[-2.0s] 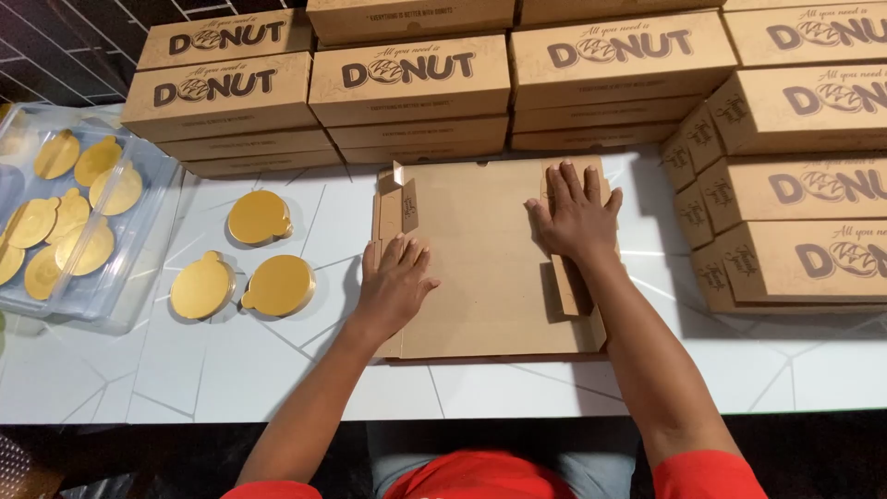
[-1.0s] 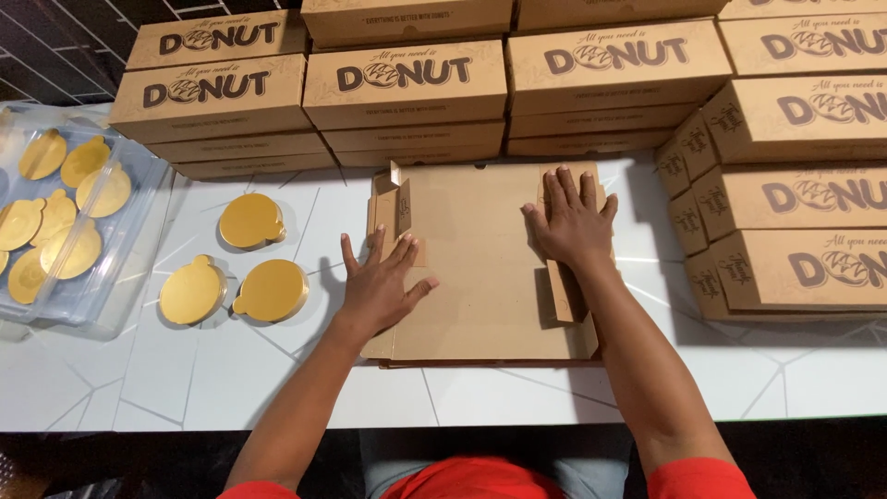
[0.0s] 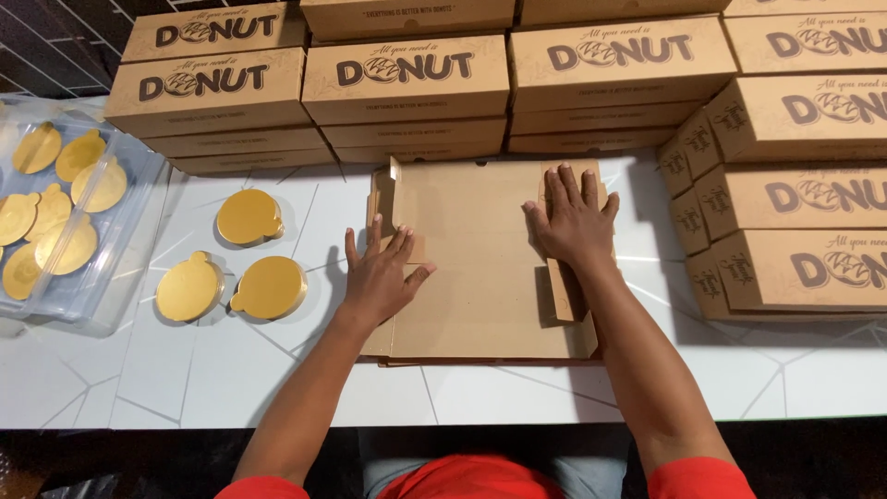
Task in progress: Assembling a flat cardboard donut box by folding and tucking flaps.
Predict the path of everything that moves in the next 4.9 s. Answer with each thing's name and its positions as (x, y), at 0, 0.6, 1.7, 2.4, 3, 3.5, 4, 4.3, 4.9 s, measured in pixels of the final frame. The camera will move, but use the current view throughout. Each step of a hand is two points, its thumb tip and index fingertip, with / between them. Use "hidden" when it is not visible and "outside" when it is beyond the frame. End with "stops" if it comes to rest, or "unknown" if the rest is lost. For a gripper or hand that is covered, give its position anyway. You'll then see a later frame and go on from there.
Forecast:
left hand: (432, 265)/(410, 236) (443, 280)/(416, 246) (391, 315)/(356, 281) (421, 297)/(395, 261) (387, 314)/(355, 274) (399, 327)/(401, 294) (397, 317)/(409, 285) stops

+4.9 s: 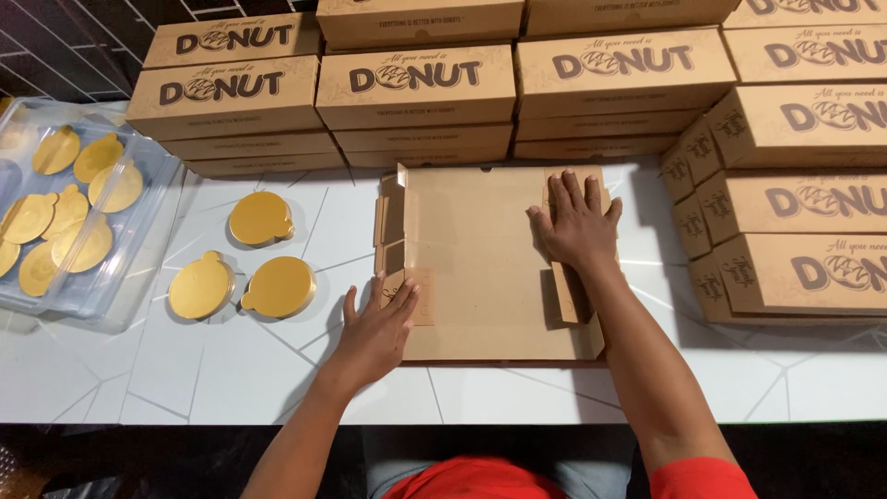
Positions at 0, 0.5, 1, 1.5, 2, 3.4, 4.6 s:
left hand: (405, 323)/(415, 292) (407, 311)/(417, 283) (416, 295)/(424, 270) (415, 294)/(424, 268) (412, 291)/(421, 267) (408, 312)/(420, 286) (413, 300)/(422, 273)

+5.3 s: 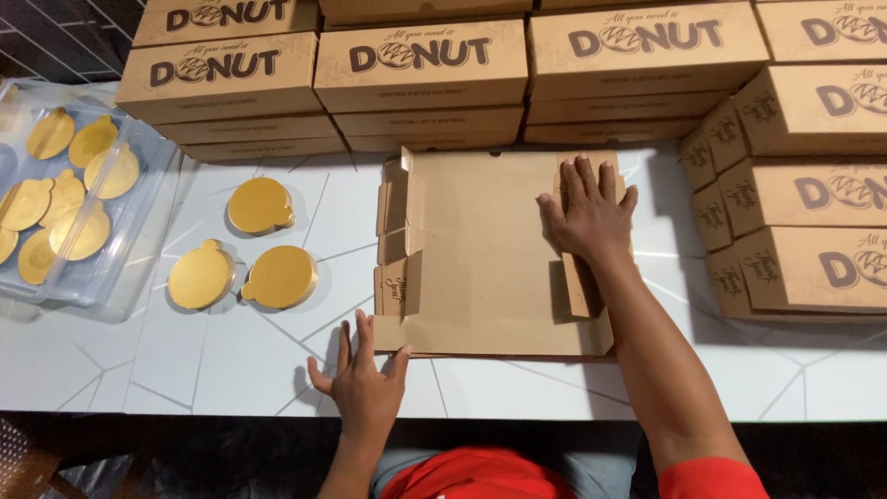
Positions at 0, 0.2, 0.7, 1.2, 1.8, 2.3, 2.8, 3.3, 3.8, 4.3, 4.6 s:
left hand: (408, 352)/(360, 314) (410, 349)/(388, 322) (446, 373)/(421, 315) (455, 371)/(426, 313) (453, 379)/(424, 319) (411, 309)/(396, 276) (444, 307)/(413, 248) (398, 241)/(377, 207) (458, 192)/(434, 168) (439, 193)/(431, 173) (436, 194)/(433, 179)

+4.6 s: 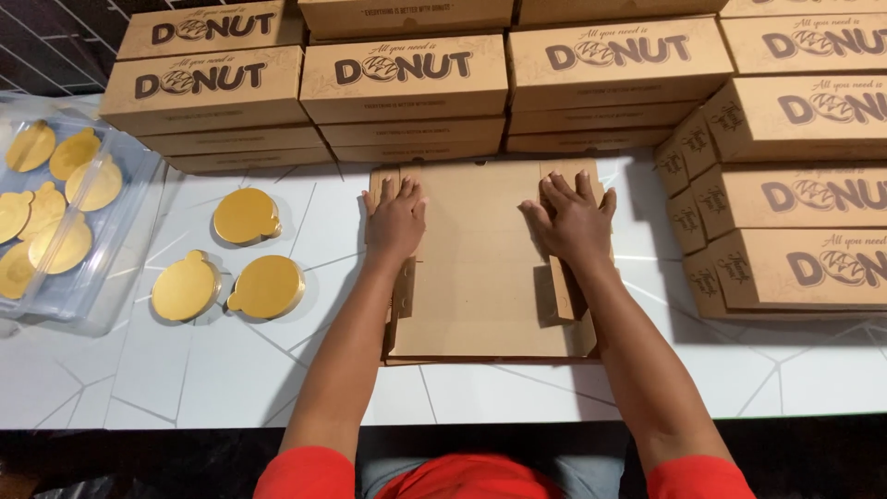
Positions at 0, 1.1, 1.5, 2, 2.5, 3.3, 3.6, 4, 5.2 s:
left hand: (420, 201)/(417, 188) (445, 303)/(418, 264) (450, 308)/(418, 263) (456, 316)/(418, 264) (456, 316)/(417, 263) (456, 313)/(419, 263) (454, 313)/(419, 264) (456, 317)/(422, 265) (462, 324)/(425, 271)
right hand: (529, 201)/(543, 181) (527, 272)/(550, 240) (537, 300)/(554, 258) (520, 313)/(540, 259) (533, 299)/(542, 258) (521, 325)/(542, 268) (524, 303)/(542, 255) (524, 284)/(546, 242) (518, 291)/(546, 245)

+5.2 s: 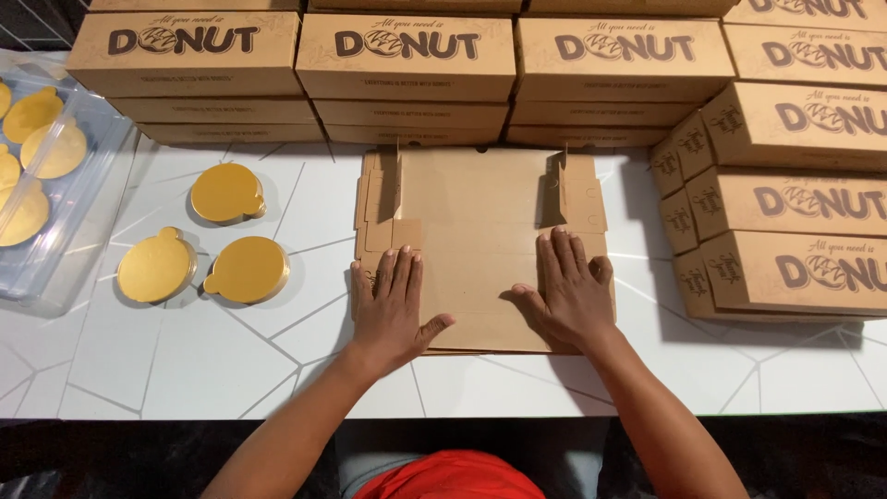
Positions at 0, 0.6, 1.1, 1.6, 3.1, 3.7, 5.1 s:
left hand: (457, 315)/(418, 261) (457, 297)/(417, 246) (457, 308)/(420, 252) (459, 298)/(420, 240) (459, 299)/(421, 241) (459, 299)/(420, 241) (408, 361)/(386, 311)
right hand: (514, 284)/(542, 239) (512, 286)/(544, 239) (511, 286)/(542, 240) (510, 273)/(542, 230) (522, 300)/(546, 253) (516, 301)/(543, 256) (606, 334)/(544, 318)

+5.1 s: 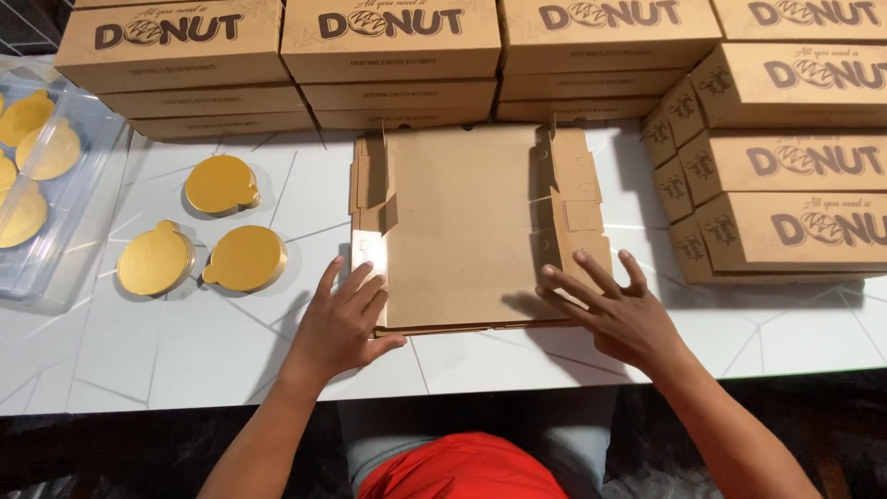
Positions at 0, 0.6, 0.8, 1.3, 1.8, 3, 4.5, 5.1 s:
brown cardboard donut box blank: (468, 227) (471, 218) (470, 211) (471, 211) (471, 212) (471, 218) (473, 231) (451, 210)
left hand: (408, 344)/(384, 296) (403, 299)/(380, 299) (403, 269)/(381, 264) (472, 303)/(465, 274) (400, 291)/(384, 256) (360, 261)/(361, 242) (366, 234)/(375, 238) (356, 231)/(348, 254)
right hand: (604, 308)/(540, 294) (569, 299)/(574, 284) (570, 262)/(571, 258) (486, 306)/(481, 268) (571, 291)/(575, 248) (547, 292)/(547, 264) (423, 281)/(446, 287) (425, 271)/(424, 261)

